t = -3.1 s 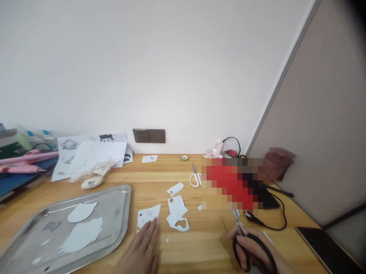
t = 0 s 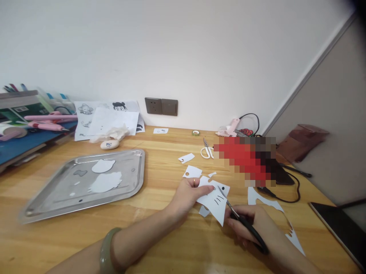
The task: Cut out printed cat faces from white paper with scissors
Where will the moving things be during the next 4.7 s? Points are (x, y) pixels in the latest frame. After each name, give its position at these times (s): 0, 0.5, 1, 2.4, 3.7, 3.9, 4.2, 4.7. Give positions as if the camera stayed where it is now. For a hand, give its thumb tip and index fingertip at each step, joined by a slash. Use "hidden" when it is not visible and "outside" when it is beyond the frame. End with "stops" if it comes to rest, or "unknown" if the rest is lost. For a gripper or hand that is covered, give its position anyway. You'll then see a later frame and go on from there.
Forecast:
black-handled scissors: (240, 218) (243, 224) (238, 216) (232, 215) (218, 219) (220, 221) (222, 217) (223, 215)
white paper printed with cat whiskers: (215, 202) (219, 205) (210, 211) hidden (194, 193) stops
small paper piece with a black dot: hidden hidden (223, 195) (210, 191) (200, 205) (202, 209) (205, 214) (205, 217)
left hand: (214, 188)/(214, 192) (217, 194)/(219, 195) (212, 200)/(211, 196) (215, 192)/(213, 192) (199, 206)/(197, 203) (203, 214)/(197, 212) (206, 220)/(200, 218) (207, 221)/(203, 220)
right hand: (224, 222)/(228, 228) (228, 221)/(219, 220) (234, 213)/(230, 221) (236, 213)/(227, 215) (203, 216)/(203, 221) (204, 218)/(206, 222) (209, 216)/(211, 219) (209, 213)/(211, 217)

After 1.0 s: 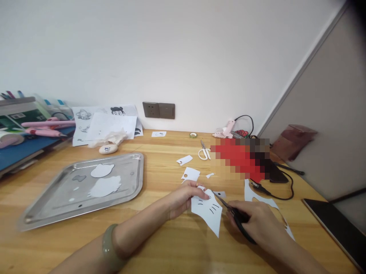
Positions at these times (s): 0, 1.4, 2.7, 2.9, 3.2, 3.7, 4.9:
black-handled scissors: (235, 214) (230, 214) (216, 217) (217, 220) (219, 216) (220, 214) (218, 222)
white paper printed with cat whiskers: (208, 210) hidden (193, 193) stops
small paper piece with a black dot: (220, 195) (208, 191) (198, 204) (201, 209) (203, 214) (204, 216) (203, 226)
left hand: (209, 199)/(209, 196) (212, 192)/(211, 192) (197, 206)/(195, 203) (201, 213)/(195, 211) (204, 218)/(198, 217) (205, 220)/(202, 219) (210, 227)/(203, 225)
right hand: (231, 212)/(227, 220) (234, 212)/(225, 214) (201, 216)/(202, 220) (202, 217)/(205, 221) (208, 216)/(210, 218) (207, 212)/(209, 217) (208, 225)/(213, 233)

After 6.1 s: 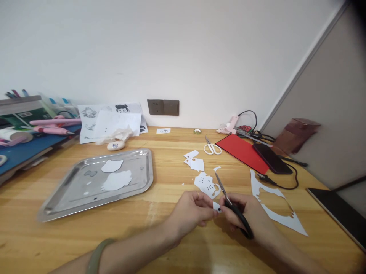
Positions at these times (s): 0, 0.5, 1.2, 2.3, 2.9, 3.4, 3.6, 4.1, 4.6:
black-handled scissors: (230, 205) (231, 205) (230, 207) (233, 201) (229, 214) stops
small paper piece with a black dot: (217, 208) (218, 209) (216, 212) (216, 205) (208, 184) (209, 187) stops
left hand: (221, 213)/(216, 211) (219, 211)/(214, 209) (221, 212)/(217, 213) (221, 206)/(216, 206) (209, 187)/(206, 188) (211, 190)/(207, 191) (212, 191)/(209, 193) (213, 191)/(211, 193) (214, 193)/(212, 195)
right hand: (222, 209)/(222, 213) (221, 209)/(221, 211) (221, 211)/(222, 215) (221, 203)/(223, 208) (216, 213)/(216, 218) (214, 217)/(216, 224) (215, 219)/(217, 225) (216, 220)/(220, 227) (216, 219)/(218, 224)

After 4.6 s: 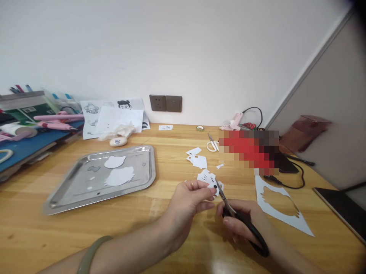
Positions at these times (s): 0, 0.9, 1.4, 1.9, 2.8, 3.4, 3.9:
black-handled scissors: (235, 215) (238, 216) (240, 217) (241, 217) stops
right hand: (220, 217)/(222, 223) (222, 220)/(228, 228) (223, 221)/(232, 230) (223, 222)/(232, 232) (224, 220)/(233, 232) (224, 222)/(234, 233) (224, 223)/(237, 236)

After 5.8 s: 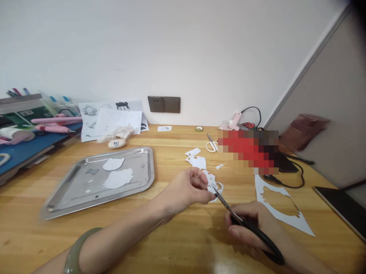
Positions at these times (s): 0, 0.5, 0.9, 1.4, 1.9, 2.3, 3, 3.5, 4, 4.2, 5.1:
left hand: (218, 199)/(208, 185) (219, 195)/(214, 190) (219, 194)/(214, 193) (219, 194)/(213, 195) (218, 193)/(213, 195) (218, 195)/(212, 197) (218, 195)/(213, 196) stops
right hand: (225, 228)/(237, 240) (224, 223)/(236, 234) (223, 221)/(228, 229) (221, 222)/(223, 228) (221, 222)/(223, 227) (221, 223)/(227, 230) (222, 222)/(231, 231) (224, 225)/(234, 234) (224, 225)/(236, 235) (224, 226)/(235, 236) (221, 222)/(235, 232)

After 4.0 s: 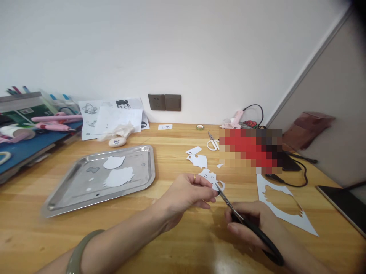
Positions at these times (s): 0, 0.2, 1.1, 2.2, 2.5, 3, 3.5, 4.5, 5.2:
right hand: (226, 224)/(238, 235) (225, 225)/(237, 236) (223, 221)/(237, 232) (226, 224)/(238, 235) (227, 227)/(234, 234) (226, 227)/(230, 234) (227, 228)/(233, 235) (225, 226)/(235, 233) (224, 224)/(237, 235)

